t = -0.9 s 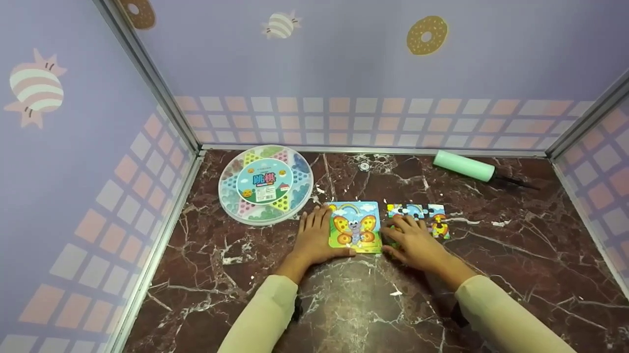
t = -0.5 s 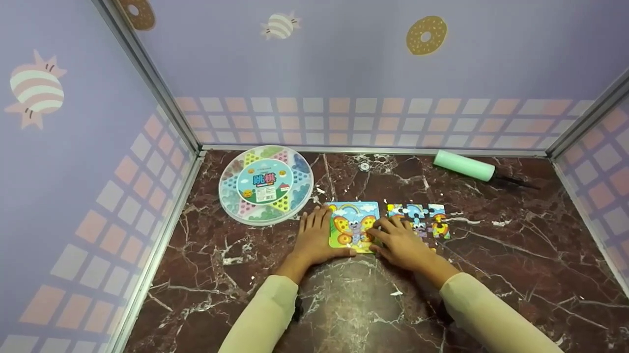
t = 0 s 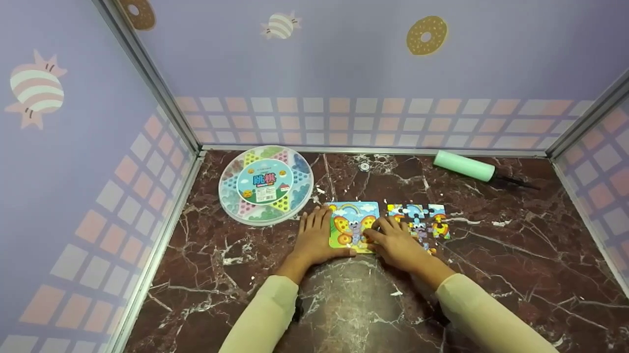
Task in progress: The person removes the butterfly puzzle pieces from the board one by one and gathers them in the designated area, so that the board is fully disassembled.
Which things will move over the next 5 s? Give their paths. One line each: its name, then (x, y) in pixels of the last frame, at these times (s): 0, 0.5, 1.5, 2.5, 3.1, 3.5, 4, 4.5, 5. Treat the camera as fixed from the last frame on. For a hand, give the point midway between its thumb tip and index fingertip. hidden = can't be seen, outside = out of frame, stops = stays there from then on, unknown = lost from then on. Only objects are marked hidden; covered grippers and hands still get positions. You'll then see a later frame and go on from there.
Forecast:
orange and green butterfly wing puzzle piece: (365, 240) (364, 240) (364, 241) (367, 236) (367, 235) (367, 235) (370, 237) (382, 240) (403, 239)
right hand: (361, 236) (362, 236) (360, 237) (358, 236) (358, 237) (359, 237) (364, 236) (375, 236) (394, 237)

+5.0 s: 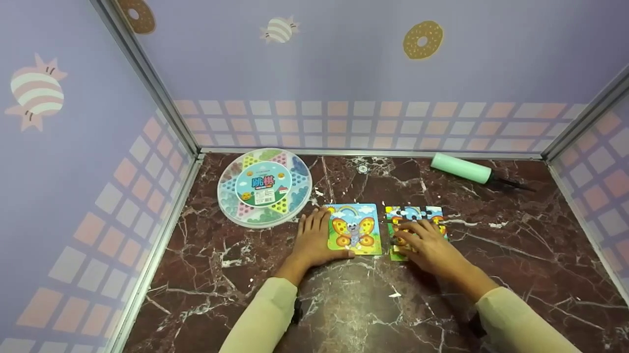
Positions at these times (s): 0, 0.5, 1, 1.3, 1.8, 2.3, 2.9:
orange and green butterfly wing puzzle piece: (401, 240) (422, 244) (442, 251) stops
right hand: (392, 239) (415, 242) (433, 249) stops

